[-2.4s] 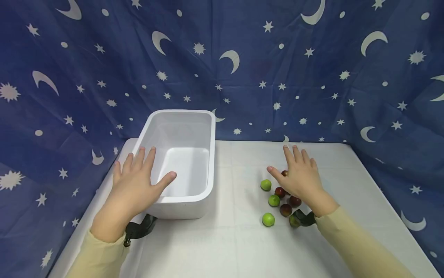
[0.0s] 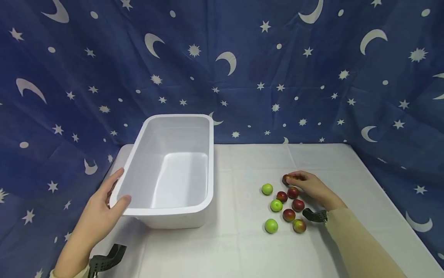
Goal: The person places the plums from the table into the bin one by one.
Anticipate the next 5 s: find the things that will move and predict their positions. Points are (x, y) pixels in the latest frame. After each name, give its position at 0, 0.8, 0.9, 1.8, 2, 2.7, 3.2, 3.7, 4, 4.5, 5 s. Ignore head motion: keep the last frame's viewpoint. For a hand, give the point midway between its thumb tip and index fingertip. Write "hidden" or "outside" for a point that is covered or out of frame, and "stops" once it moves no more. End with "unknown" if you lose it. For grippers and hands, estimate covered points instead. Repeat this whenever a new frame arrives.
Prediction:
dark red plum: (287, 180) (286, 162) (282, 158) (235, 147) (220, 145) (193, 149) (188, 154) (194, 200) hidden hidden hidden
right hand: (287, 178) (286, 161) (281, 158) (235, 145) (219, 144) (192, 148) (189, 154) (194, 149) (219, 148) (268, 170) (287, 186)

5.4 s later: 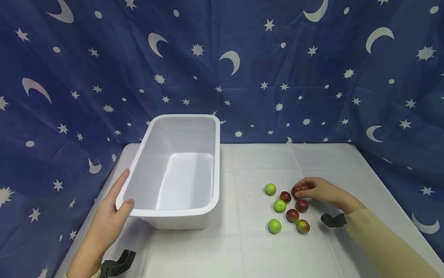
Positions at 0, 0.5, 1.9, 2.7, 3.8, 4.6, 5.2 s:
red and yellow plum: (296, 192) (296, 187) (197, 135) (176, 161) (202, 203) stops
right hand: (293, 191) (293, 187) (196, 137) (177, 163) (195, 150) (265, 170) (292, 193)

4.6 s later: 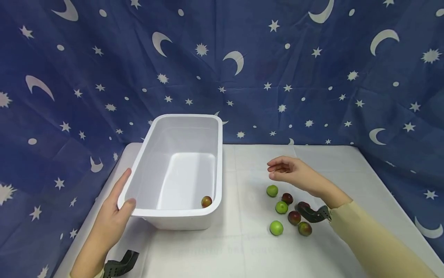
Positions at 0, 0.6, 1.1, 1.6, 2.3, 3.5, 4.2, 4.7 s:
red plum: (303, 207) (303, 207) (304, 207) (304, 205) (303, 203) (280, 164) (255, 147) (229, 141)
right hand: (268, 171) (295, 194) (298, 206) (299, 206) (297, 201) (276, 162) (252, 149) (226, 141)

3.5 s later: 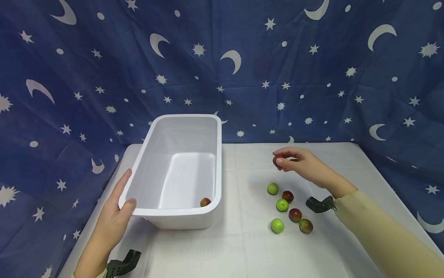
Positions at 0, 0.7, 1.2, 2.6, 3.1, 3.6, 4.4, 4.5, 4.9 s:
red plum: (279, 161) (253, 145) (227, 139) (184, 159) (184, 162) (172, 201) hidden hidden hidden
right hand: (275, 160) (250, 148) (224, 140) (182, 161) (183, 163) (186, 155) (245, 161) (253, 165) (275, 178)

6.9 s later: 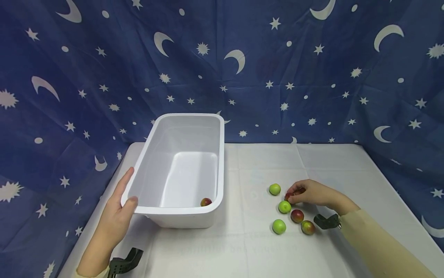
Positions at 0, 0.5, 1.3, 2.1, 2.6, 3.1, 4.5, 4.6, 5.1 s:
dark red plum: (290, 197) (290, 193) (275, 170) (239, 146) (198, 136) (172, 150) (161, 207) stops
right hand: (287, 198) (287, 193) (272, 170) (235, 146) (195, 136) (176, 150) (181, 156) (184, 153) (225, 153)

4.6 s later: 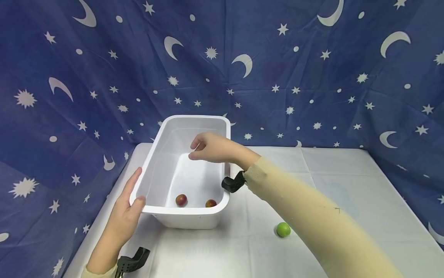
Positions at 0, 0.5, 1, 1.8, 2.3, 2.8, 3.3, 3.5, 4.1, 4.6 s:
green plum: (280, 192) (280, 192) (280, 192) (280, 192) (280, 191) (281, 191) (281, 191) (282, 189) (279, 177) (273, 172)
right hand: (191, 154) (232, 154) (269, 169) (278, 189) (278, 191) (278, 192) (278, 192) (279, 191) (277, 178) (271, 174)

